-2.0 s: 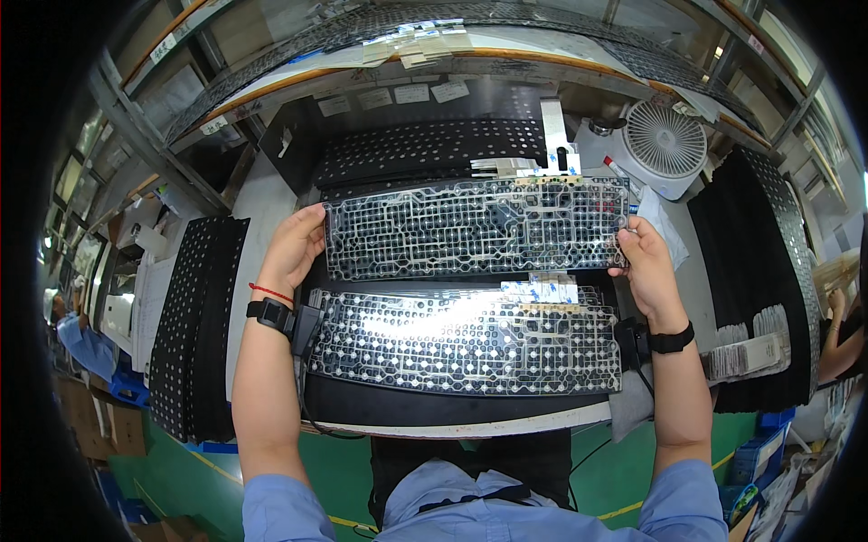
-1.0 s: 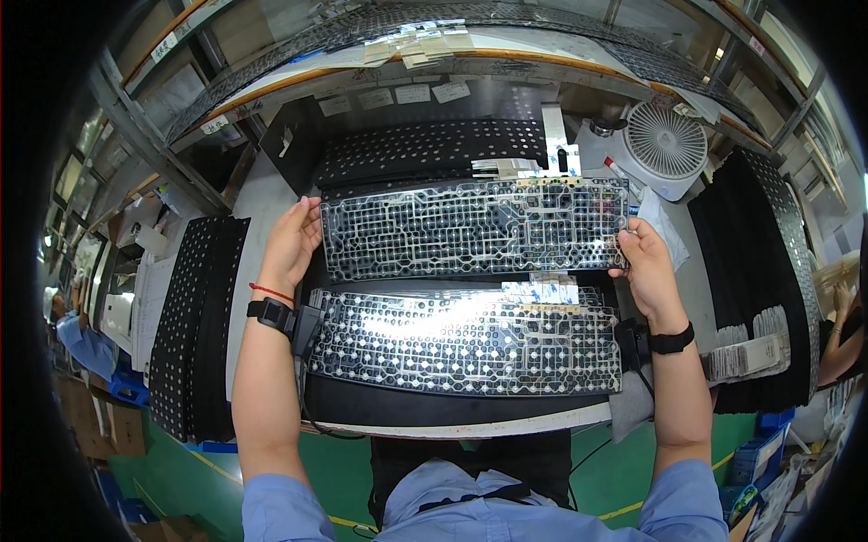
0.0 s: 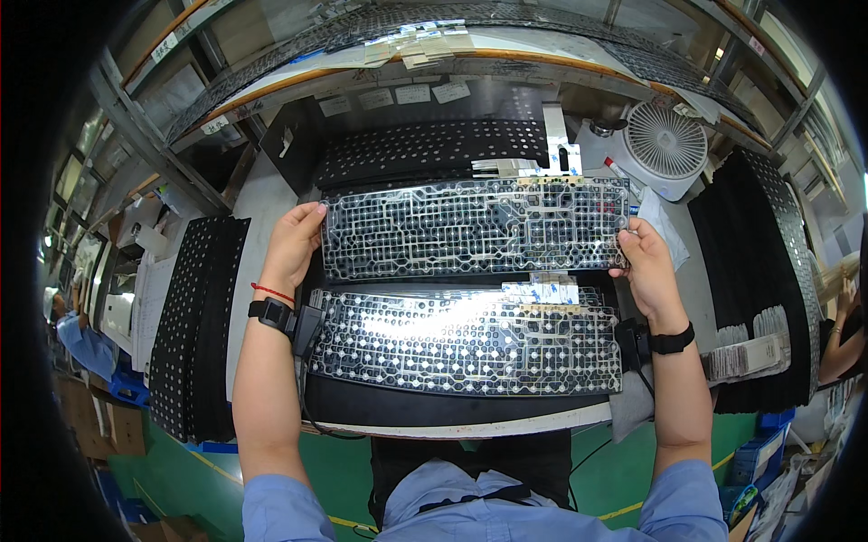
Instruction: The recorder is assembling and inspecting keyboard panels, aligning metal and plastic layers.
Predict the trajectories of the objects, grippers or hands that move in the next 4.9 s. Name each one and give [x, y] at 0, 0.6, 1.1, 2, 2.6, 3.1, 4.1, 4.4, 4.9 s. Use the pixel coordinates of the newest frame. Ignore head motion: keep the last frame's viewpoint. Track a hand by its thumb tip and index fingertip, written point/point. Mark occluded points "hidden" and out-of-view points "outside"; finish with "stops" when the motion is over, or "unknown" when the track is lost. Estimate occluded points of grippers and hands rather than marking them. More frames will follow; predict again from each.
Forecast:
keyboard membrane panel with black backing: [475, 226] [481, 225] [486, 228] [492, 226] [484, 213] [463, 220] stops
left hand: [322, 207]/[329, 208] [303, 201]/[309, 198] [276, 195]/[274, 179] [388, 265]/[396, 265] [304, 192]/[325, 187] [406, 290]/[420, 235] [391, 274]/[410, 239] [391, 272]/[408, 241] [403, 280]/[394, 212]

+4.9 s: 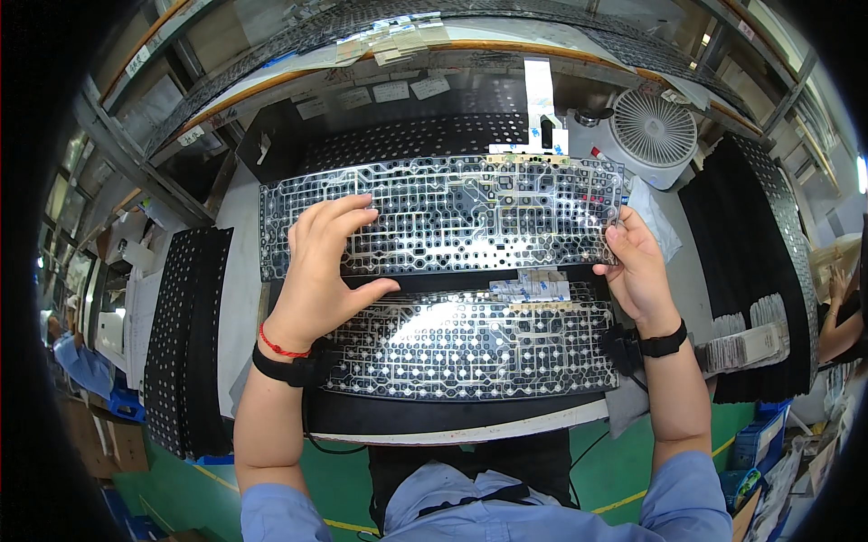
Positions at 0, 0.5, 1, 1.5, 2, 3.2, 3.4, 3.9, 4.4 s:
keyboard membrane panel with black backing: [445, 215] [447, 211] [468, 221] [466, 228] [458, 213] [461, 269] [462, 265] [470, 224] [419, 151]
left hand: [386, 285]/[373, 216] [347, 262]/[330, 237] [362, 293]/[349, 278] [430, 386]/[429, 378] [428, 422]/[434, 416] [269, 203]/[288, 210] [279, 202]/[296, 200] [322, 219]/[333, 223] [284, 206]/[295, 199]
right hand: [612, 224]/[602, 211] [612, 224]/[602, 209] [605, 226]/[594, 212] [603, 225]/[594, 218] [611, 219]/[599, 226] [602, 234]/[600, 212] [608, 229]/[607, 208] [619, 219]/[618, 198] [595, 239]/[601, 208]

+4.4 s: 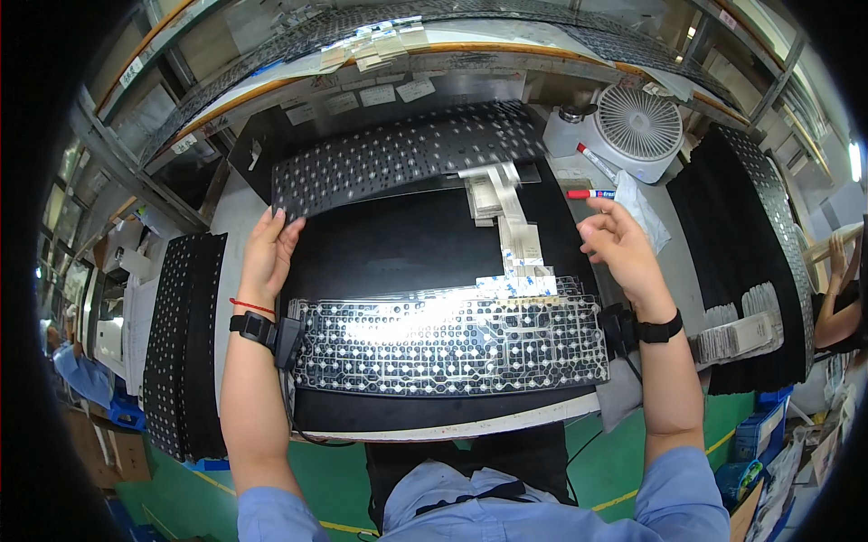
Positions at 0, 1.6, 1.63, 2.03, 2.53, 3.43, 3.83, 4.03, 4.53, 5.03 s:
keyboard membrane panel with black backing: [452, 346] [447, 258] [448, 258] [443, 226] [447, 223] [448, 217] [411, 144] stops
keyboard membrane panel with black backing: hidden [450, 346] [450, 346] [450, 346] [450, 346] [450, 346] [450, 346] [450, 346] [454, 345] [456, 284]
left hand: [278, 210]/[288, 203] [306, 221]/[315, 230] [304, 219]/[314, 228] [289, 210]/[303, 213] [286, 209]/[299, 214] [297, 217]/[303, 215] [273, 209]/[281, 199] [279, 209]/[289, 202] [281, 210]/[293, 205] [316, 238]/[326, 226]
right hand: [581, 234]/[587, 203] [585, 233]/[583, 226] [586, 231]/[584, 224] [600, 214]/[592, 221] [607, 210]/[598, 219] [602, 220]/[607, 192] [577, 251]/[586, 258] [574, 257]/[587, 267] [573, 305]/[572, 286] [585, 249]/[580, 228]

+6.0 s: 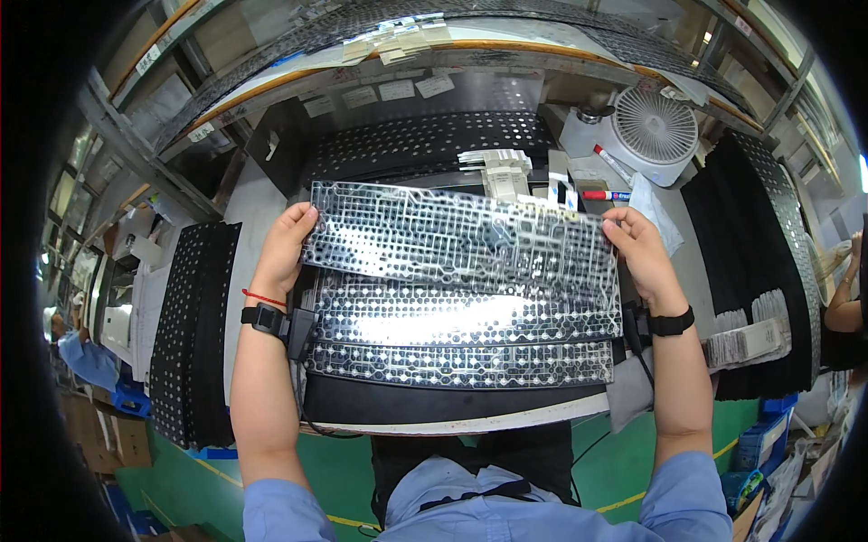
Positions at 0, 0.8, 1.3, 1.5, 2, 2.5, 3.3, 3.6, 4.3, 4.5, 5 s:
keyboard membrane panel with black backing: [464, 240] [461, 185] [470, 223] [467, 219] [430, 138] stops
keyboard membrane panel with black backing: [468, 314] [468, 314] [468, 314] [468, 314] [465, 303] [479, 269] [468, 267] [471, 258] [471, 237] [466, 211] [469, 193]
left hand: [317, 210]/[326, 213] [291, 198]/[304, 206] [322, 216]/[329, 212] [318, 212]/[323, 214] [291, 198]/[304, 191] [329, 221]/[338, 215] [324, 212]/[333, 225] [320, 211]/[334, 216] [316, 210]/[328, 217] [311, 206]/[324, 209] [297, 203]/[312, 210]
right hand: [605, 225]/[602, 226] [624, 208]/[614, 214] [609, 229]/[612, 198] [608, 229]/[612, 200] [592, 276]/[586, 254] [608, 233]/[606, 233] [609, 229]/[605, 228] [614, 223]/[610, 226] [623, 210]/[614, 212] [621, 211]/[611, 218] [637, 205]/[626, 213]

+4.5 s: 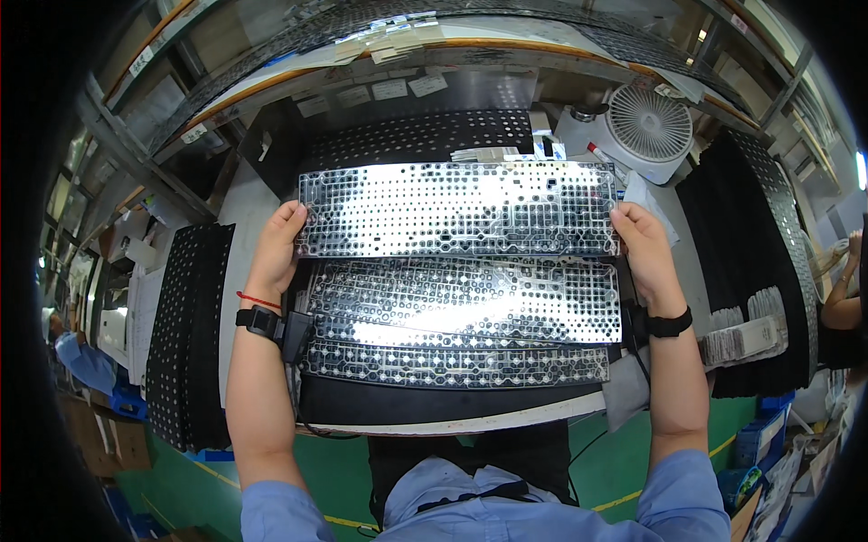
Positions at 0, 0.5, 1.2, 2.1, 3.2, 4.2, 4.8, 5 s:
keyboard membrane panel with black backing: [458, 210] [461, 192] [467, 219] [420, 140] stops
keyboard membrane panel with black backing: [464, 298] [464, 298] [464, 298] [461, 290] [456, 219] [453, 228] [462, 224] [463, 224]
left hand: [304, 207]/[316, 210] [289, 204]/[304, 211] [315, 217]/[322, 212] [297, 206]/[311, 201] [314, 213]/[328, 205] [333, 234]/[330, 212] [278, 200]/[285, 194] [282, 200]/[290, 197]
right hand: [615, 209]/[604, 216] [631, 203]/[620, 211] [615, 219]/[617, 190] [584, 266]/[580, 255] [609, 215]/[599, 213] stops

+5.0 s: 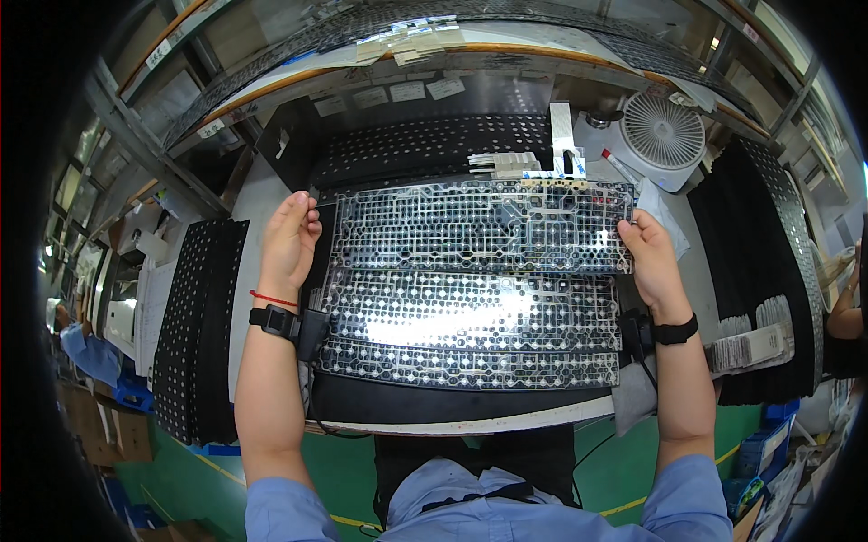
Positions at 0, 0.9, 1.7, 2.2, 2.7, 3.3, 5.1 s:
left hand: [299, 198]/[307, 195] [307, 200]/[314, 196] [308, 200]/[316, 194] [307, 199]/[318, 197] [301, 197]/[326, 195] [319, 202]/[342, 197] [302, 201]/[313, 200]

